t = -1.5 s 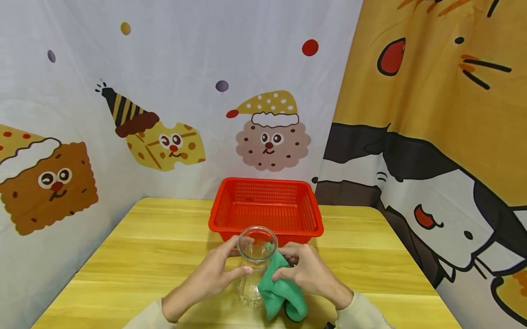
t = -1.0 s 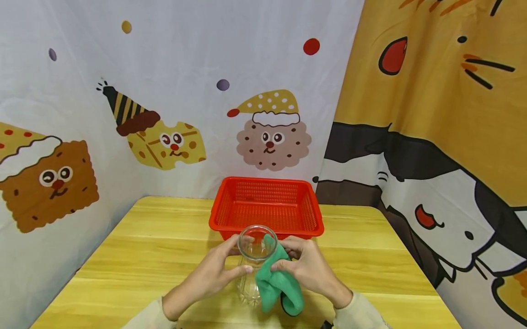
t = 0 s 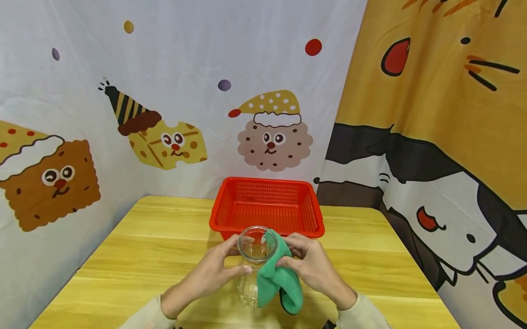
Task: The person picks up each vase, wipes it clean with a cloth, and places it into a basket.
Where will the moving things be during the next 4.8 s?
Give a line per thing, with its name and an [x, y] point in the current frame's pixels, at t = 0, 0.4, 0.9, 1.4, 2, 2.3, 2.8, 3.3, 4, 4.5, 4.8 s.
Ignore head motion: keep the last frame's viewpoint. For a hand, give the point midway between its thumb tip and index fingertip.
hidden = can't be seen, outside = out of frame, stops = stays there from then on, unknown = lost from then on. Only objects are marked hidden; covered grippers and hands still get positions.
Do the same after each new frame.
green cloth: [278, 277] [277, 277] [275, 278] [274, 281] [275, 284] [277, 287] [280, 291] [283, 293] stops
right hand: [274, 253] [274, 249] [272, 256] [271, 265] [271, 270] [275, 275] [272, 277] [273, 280] [277, 287] [278, 290] [272, 280]

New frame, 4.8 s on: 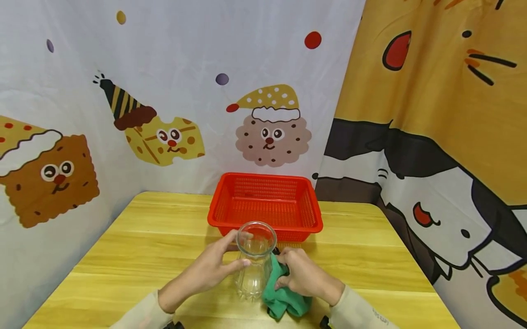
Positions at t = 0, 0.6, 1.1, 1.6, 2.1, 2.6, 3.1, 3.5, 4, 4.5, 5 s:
green cloth: [282, 292] [283, 292] [282, 291] [282, 291] [281, 289] [279, 286] [277, 281] [276, 278] [275, 274] [276, 270] [279, 269]
right hand: [271, 276] [271, 275] [270, 273] [270, 271] [271, 267] [270, 263] [269, 261] [269, 257] [269, 253] [272, 247] [274, 245]

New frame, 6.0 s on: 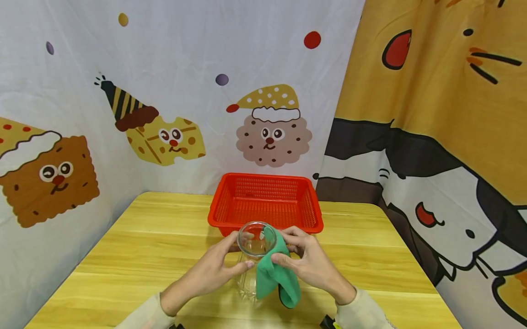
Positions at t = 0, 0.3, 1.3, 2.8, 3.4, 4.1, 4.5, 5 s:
green cloth: [277, 271] [276, 271] [276, 272] [277, 274] [278, 278] [280, 280] [282, 282] [284, 284]
right hand: [272, 243] [272, 243] [266, 254] [267, 262] [267, 265] [268, 264] [270, 269] [272, 273]

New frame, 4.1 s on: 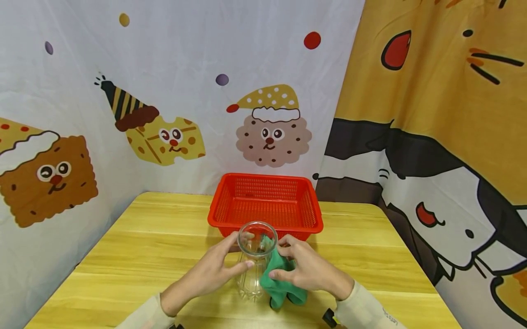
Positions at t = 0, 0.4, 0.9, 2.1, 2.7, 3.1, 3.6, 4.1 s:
green cloth: [281, 281] [282, 283] [285, 284] [288, 287] stops
right hand: [268, 264] [270, 269] [273, 273] [280, 285] [274, 279] [273, 275] stops

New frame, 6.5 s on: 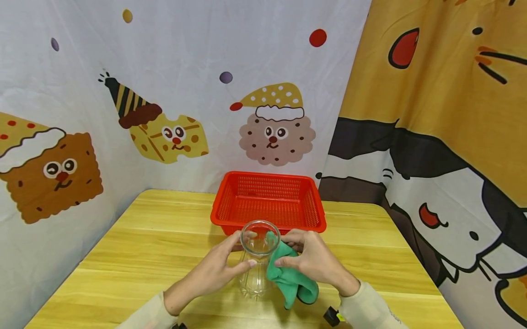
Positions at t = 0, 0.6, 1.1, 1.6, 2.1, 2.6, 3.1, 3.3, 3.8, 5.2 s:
green cloth: [290, 274] [288, 272] [290, 268] [295, 264] [301, 262] [308, 260] [309, 260] [308, 261] [307, 264] [301, 265]
right hand: [274, 254] [273, 250] [277, 246] [285, 243] [292, 243] [299, 243] [300, 243] [299, 244] [297, 247] [292, 247]

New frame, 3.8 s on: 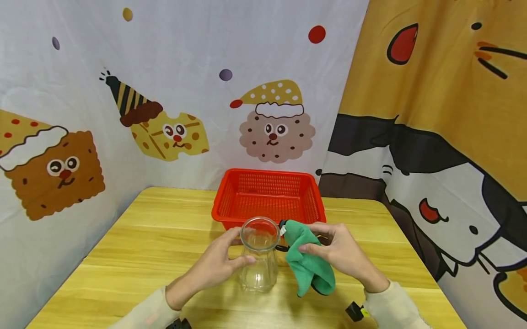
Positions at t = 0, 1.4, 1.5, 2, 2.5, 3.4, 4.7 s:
green cloth: [308, 260] [302, 260] [299, 260] [291, 261] [282, 260] [278, 262] [276, 271]
right hand: [298, 242] [292, 242] [291, 243] [284, 241] [277, 241] [278, 240] [271, 251]

